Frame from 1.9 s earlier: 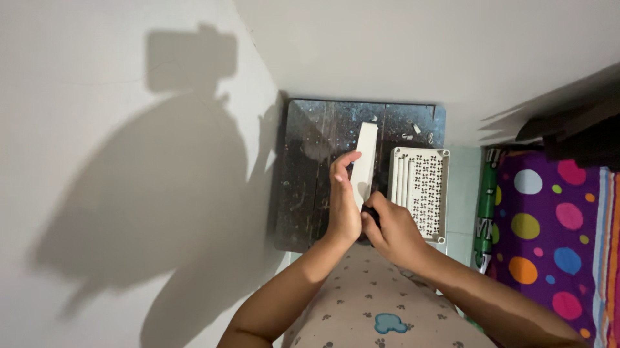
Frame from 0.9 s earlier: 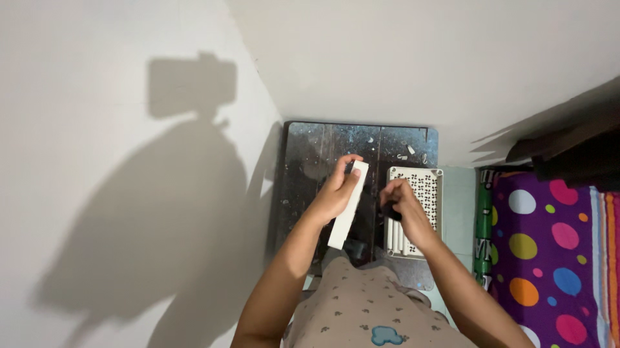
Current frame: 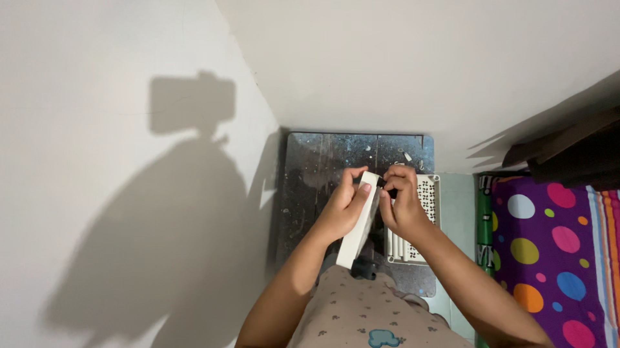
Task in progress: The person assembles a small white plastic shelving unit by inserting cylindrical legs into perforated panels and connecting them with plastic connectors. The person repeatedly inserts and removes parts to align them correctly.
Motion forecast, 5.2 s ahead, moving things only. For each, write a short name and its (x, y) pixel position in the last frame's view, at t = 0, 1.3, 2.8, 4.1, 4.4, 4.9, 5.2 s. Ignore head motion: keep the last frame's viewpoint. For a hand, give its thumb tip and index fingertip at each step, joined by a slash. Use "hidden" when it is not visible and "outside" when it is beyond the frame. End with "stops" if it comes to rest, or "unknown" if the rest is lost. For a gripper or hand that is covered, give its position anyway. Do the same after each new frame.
white perforated shelf tray: (359, 220) (362, 232) (360, 203) (364, 216) stops
black caster wheel: (388, 189) (394, 201) hidden hidden hidden hidden hidden
white plastic tube leg: (413, 204) (413, 204) (413, 204) (413, 204) (429, 201) (415, 176) (381, 158)
left hand: (366, 187)/(367, 172) (379, 200)/(372, 190) (361, 236)/(347, 208) (426, 192)/(427, 181) (427, 192)/(429, 185) (388, 172)/(386, 169) (354, 183)/(355, 178)
right hand: (381, 190)/(388, 184) (403, 167)/(377, 184) (389, 231)/(392, 222) (433, 227)/(438, 225) (431, 229)/(436, 228) (442, 216)/(443, 208) (409, 169)/(410, 165)

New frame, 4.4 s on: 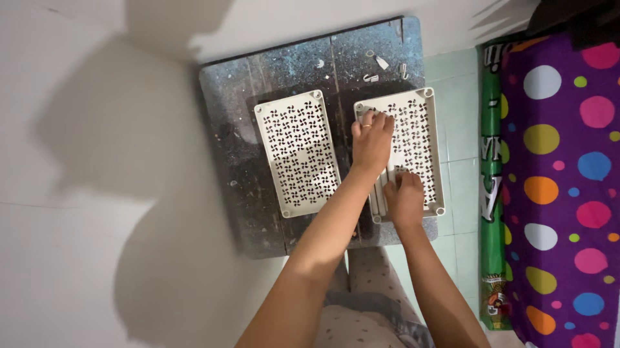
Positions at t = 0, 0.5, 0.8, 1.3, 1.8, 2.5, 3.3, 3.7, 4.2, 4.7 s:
white plastic tube leg: (389, 171) (373, 154) (328, 143) (208, 143) (185, 149) (188, 154) (187, 152) (200, 150) (190, 153) (204, 147)
left hand: (387, 132)/(390, 119) (326, 117)/(322, 110) (276, 142)/(276, 134) (273, 132)/(254, 115) (252, 132)/(244, 121) (254, 135)/(247, 123) (253, 134)/(248, 124) (251, 134)/(246, 124) (253, 134)/(248, 123) (255, 131)/(252, 121)
right hand: (391, 184)/(397, 180) (406, 187)/(409, 172) (355, 150)/(356, 141) (222, 107)/(238, 126) (185, 122)/(206, 138) (185, 138)/(218, 148) (187, 136)/(201, 153) (207, 133)/(223, 151) (191, 128)/(203, 155) (184, 136)/(215, 150)

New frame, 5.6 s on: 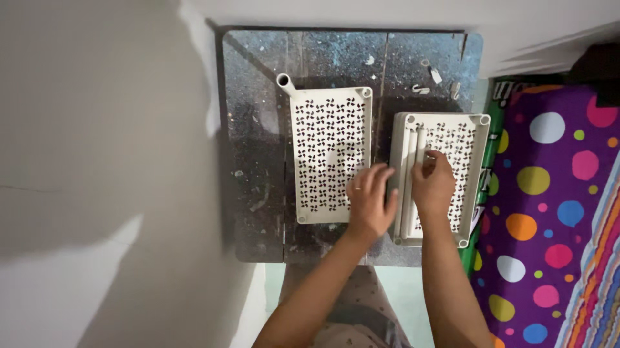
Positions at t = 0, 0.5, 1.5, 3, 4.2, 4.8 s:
white perforated shelf tray: (331, 156) (331, 156) (331, 156) (331, 156) (331, 156) (334, 143)
white plastic tube leg: (418, 179) (456, 170) (379, 74) (327, 74) (338, 91) (373, 29)
left hand: (397, 189)/(389, 169) (425, 200)/(418, 198) (380, 115)/(362, 84) (374, 112)/(364, 84) (374, 112)/(362, 84) (386, 209)/(376, 153)
right hand: (418, 164)/(429, 155) (455, 172)/(456, 159) (508, 46)/(477, 90) (433, 68)/(414, 110) (383, 79)/(405, 104) (426, 152)/(433, 145)

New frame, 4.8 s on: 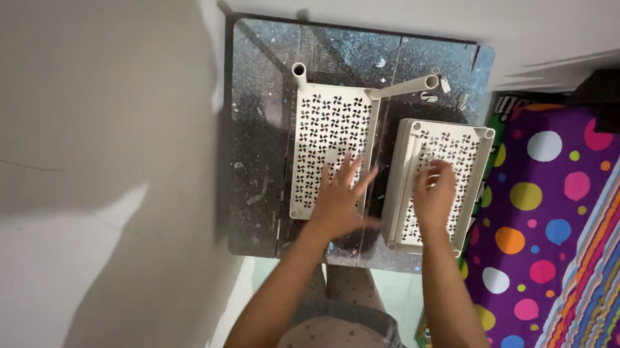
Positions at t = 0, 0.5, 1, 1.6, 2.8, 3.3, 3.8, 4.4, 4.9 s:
white perforated shelf tray: (333, 154) (335, 132) (334, 123) stops
white plastic tube leg: (409, 187) (418, 173) (465, 190) (400, 219) (369, 220) (372, 223) stops
white plastic tube leg: hidden hidden hidden hidden hidden hidden hidden (406, 194) (431, 193)
left hand: (378, 225)/(374, 169) (353, 196)/(368, 173) (358, 196)/(369, 166) (367, 201)/(365, 165) (362, 197)/(368, 163) (363, 198)/(370, 165) (362, 198)/(369, 165) (311, 187)/(285, 164) (311, 189)/(290, 161)
right hand: (423, 172)/(430, 166) (414, 177)/(423, 171) (467, 184)/(469, 181) (473, 250)/(436, 244) (398, 245)/(386, 255) (413, 248)/(388, 257) (398, 221)/(390, 248) (403, 179)/(412, 170) (442, 177)/(458, 160)

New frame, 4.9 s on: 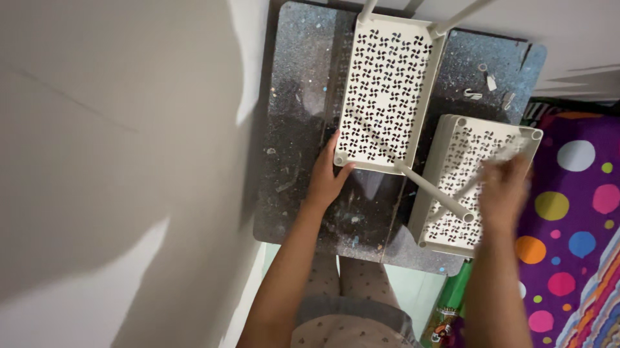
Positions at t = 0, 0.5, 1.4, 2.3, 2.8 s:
white plastic tube leg: (477, 181) (435, 213) (345, 176) (341, 179) (340, 172)
right hand: (492, 165)/(511, 150) (479, 253)/(450, 252) (372, 193)/(364, 194) (360, 194)/(355, 206) (347, 180)/(344, 198)

